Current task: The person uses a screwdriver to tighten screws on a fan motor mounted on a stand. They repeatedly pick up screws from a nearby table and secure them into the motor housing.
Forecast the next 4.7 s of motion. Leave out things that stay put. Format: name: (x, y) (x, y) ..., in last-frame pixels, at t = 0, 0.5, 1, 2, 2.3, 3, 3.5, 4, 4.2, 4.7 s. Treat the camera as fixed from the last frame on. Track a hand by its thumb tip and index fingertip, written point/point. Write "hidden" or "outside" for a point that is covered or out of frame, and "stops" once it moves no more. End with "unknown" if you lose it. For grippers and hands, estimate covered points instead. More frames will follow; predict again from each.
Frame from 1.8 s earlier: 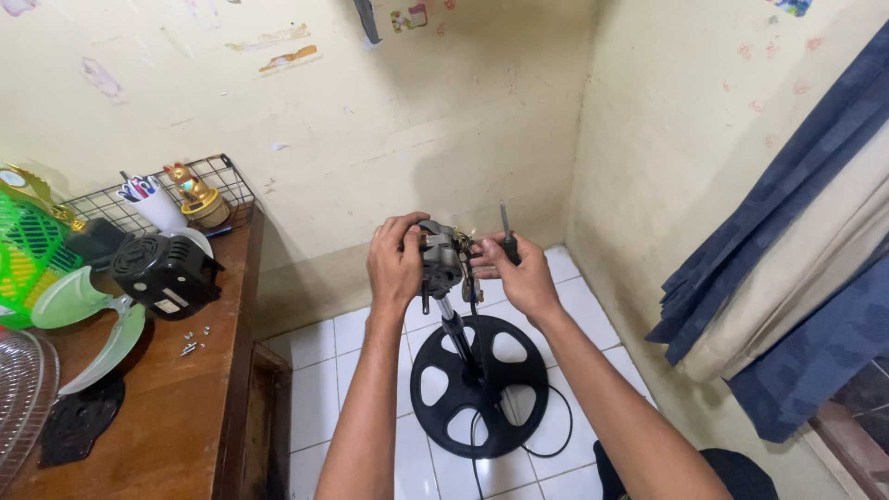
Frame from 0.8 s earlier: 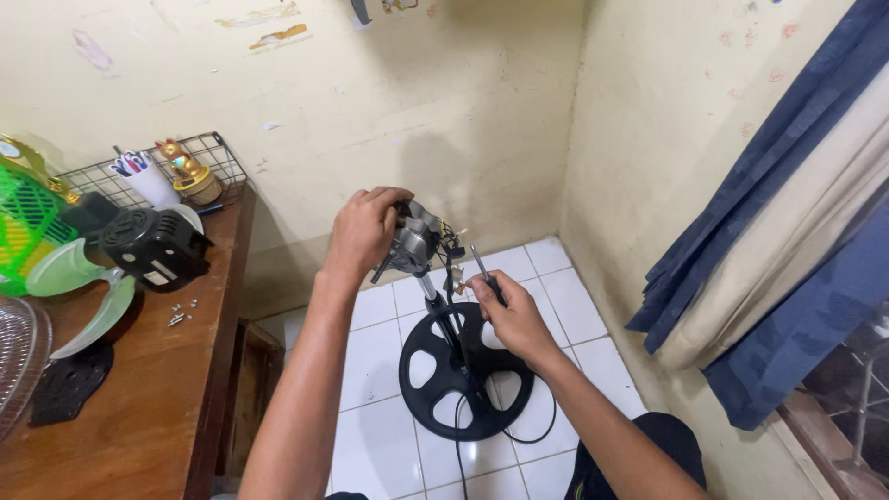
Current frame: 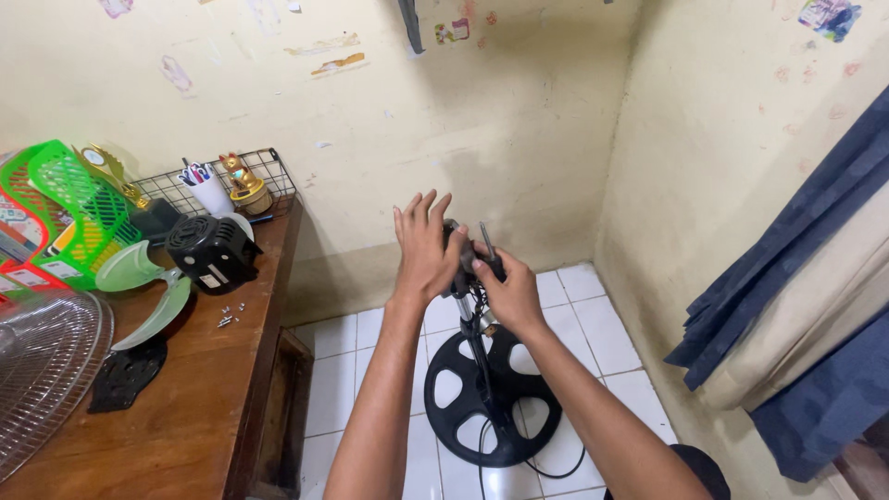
black-handled screwdriver: (493, 258) (501, 266) (446, 316) (416, 316) (416, 312) (416, 308) stops
left hand: (458, 229)/(446, 199) (434, 260)/(422, 241) (421, 334)/(443, 329) (414, 320)/(413, 313) (414, 315)/(413, 308) (413, 311)/(412, 303) (413, 310)/(412, 301) (416, 309)/(412, 297) (412, 299)/(405, 291) (416, 305)/(408, 306)
right hand: (477, 263)/(476, 246) (479, 264)/(472, 252) (454, 297)/(449, 264) (423, 261)/(424, 220) (424, 262)/(424, 221) (421, 263)/(424, 223) (421, 262)/(423, 222) (422, 261)/(425, 221) (434, 244)/(434, 213) (427, 271)/(426, 220)

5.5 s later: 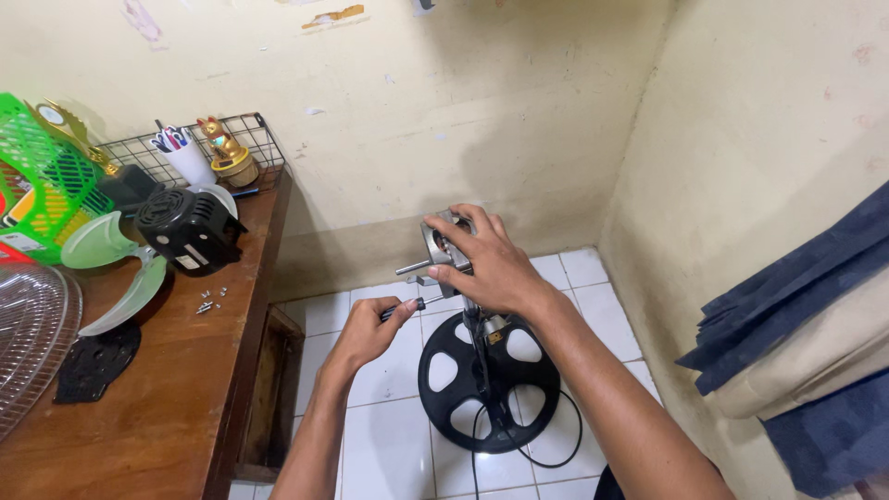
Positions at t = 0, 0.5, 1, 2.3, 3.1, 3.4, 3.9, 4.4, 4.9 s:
left hand: (414, 301)/(409, 316) (408, 314)/(398, 305) (401, 299)/(400, 311) (391, 305)/(389, 293) (382, 286)/(383, 288) (380, 299)/(376, 278) (377, 288)/(385, 292) (380, 303)/(395, 308) (387, 304)/(377, 295)
right hand: (430, 276)/(429, 221) (431, 272)/(432, 216) (429, 272)/(431, 216) (431, 262)/(435, 214) (444, 246)/(431, 215) (444, 244)/(434, 212) (443, 247)/(434, 216) (432, 253)/(431, 218) (432, 251)/(433, 216)

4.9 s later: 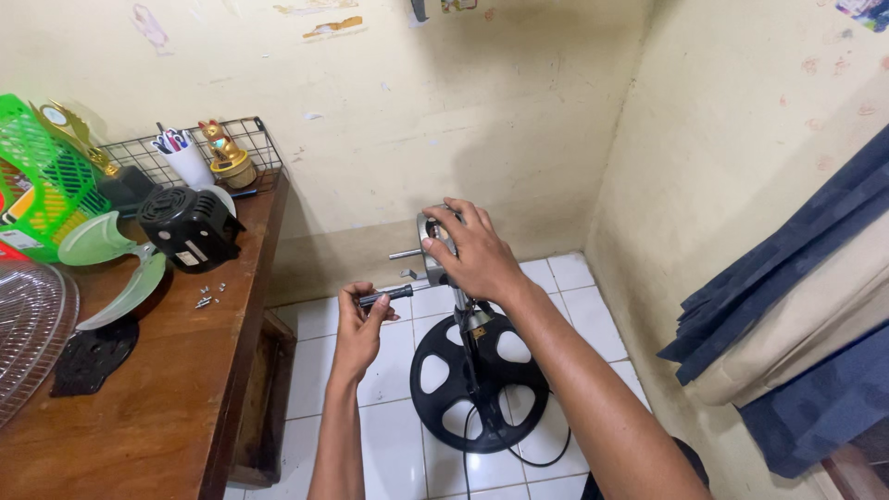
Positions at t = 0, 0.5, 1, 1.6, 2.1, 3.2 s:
left hand: (384, 296)/(374, 289) (385, 297)/(385, 289) (380, 285)/(384, 299) (386, 294)/(378, 293) (382, 291)/(381, 300) (369, 285)/(381, 292)

